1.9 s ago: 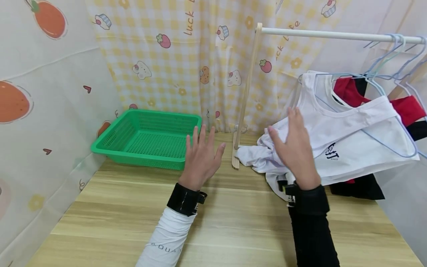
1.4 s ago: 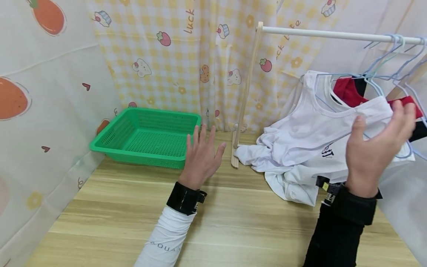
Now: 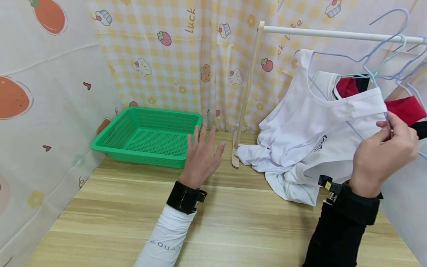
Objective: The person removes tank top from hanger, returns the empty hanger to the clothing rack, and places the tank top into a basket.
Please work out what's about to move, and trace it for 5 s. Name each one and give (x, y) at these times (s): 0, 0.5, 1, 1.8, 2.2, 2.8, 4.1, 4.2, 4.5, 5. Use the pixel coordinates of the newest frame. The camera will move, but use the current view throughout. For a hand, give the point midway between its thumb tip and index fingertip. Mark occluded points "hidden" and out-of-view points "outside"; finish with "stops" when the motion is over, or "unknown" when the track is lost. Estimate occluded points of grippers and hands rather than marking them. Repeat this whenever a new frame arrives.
plain white tank top: (308, 125) (311, 133) (291, 141) (258, 154) (252, 158) (235, 171) (242, 162) (239, 162) (222, 166) (220, 184)
light blue wire hanger: (360, 78) (372, 81) (320, 96) (236, 121) (228, 125) (235, 147) (258, 137) (259, 133) (260, 127) (260, 127)
right hand: (390, 115) outside unknown

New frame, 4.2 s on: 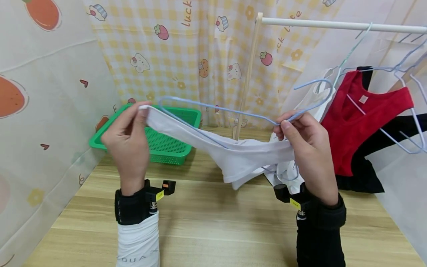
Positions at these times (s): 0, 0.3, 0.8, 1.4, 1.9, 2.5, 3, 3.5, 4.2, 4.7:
plain white tank top: (237, 159) (220, 163) (218, 181) (220, 178) stops
light blue wire hanger: (257, 130) (258, 123) (258, 123) (281, 108) (295, 111) (266, 110) (261, 75) (264, 58) (273, 57) (265, 67)
left hand: (144, 104) (115, 100) (176, 119) (192, 129) (190, 128) (188, 127) (190, 129) stops
right hand: (278, 121) (281, 121) (282, 120) (303, 109) (309, 106) (272, 102) (267, 68) (271, 47) (275, 45) (265, 56)

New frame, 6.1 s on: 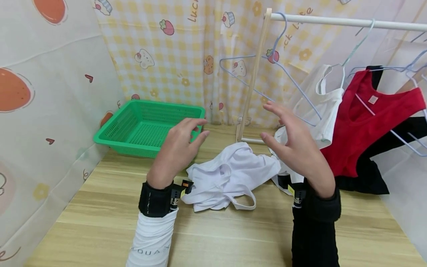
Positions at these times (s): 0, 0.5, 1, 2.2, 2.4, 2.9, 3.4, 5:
plain white tank top: (229, 176) (229, 176) (229, 176) (238, 186) (234, 187) (229, 165) (200, 100) (143, 129)
left hand: (206, 128) (230, 145) (235, 171) (241, 179) (238, 178) (231, 151) (195, 86) unknown
right hand: (260, 120) (258, 124) (259, 126) (253, 137) (254, 138) (256, 138) stops

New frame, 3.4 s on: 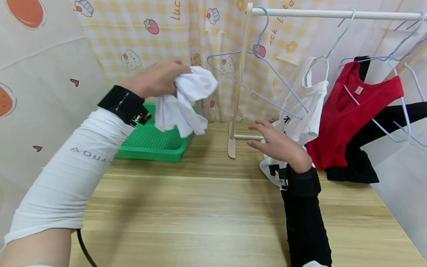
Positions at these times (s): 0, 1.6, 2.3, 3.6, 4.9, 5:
plain white tank top: (184, 100) (126, 131) stops
white tank top with printed characters: (298, 119) (298, 119) (298, 119) (298, 119) (309, 123) (312, 122)
mint green wire hanger: (324, 67) (324, 67) (324, 67) (324, 67) (343, 61) (347, 58)
right hand: (246, 135) (247, 136) (247, 133) (279, 100) (358, 90) (364, 90)

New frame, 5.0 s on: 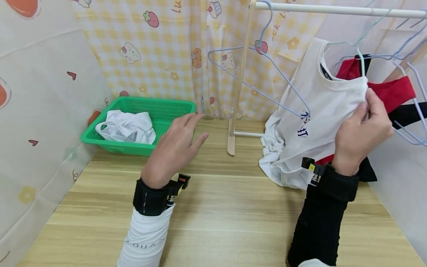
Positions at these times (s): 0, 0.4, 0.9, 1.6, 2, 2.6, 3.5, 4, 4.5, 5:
white tank top with printed characters: (314, 121) (321, 129) (324, 155) (316, 164) (315, 162) (301, 156) (246, 153) (238, 161) (241, 163) (238, 151)
mint green wire hanger: (352, 56) (362, 71) (329, 116) (311, 129) (316, 123) (274, 114) (231, 104) (248, 124) (258, 127) (267, 120)
right hand: (369, 90) (398, 104) (395, 137) (381, 147) (386, 142) (344, 134) (291, 121) (252, 113) (265, 111) (286, 104)

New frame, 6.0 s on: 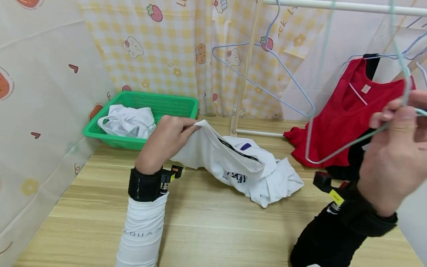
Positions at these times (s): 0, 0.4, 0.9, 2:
mint green wire hanger: (367, 96) (386, 100) (338, 107) (302, 42)
right hand: (403, 101) (424, 109) (356, 97) (305, 25)

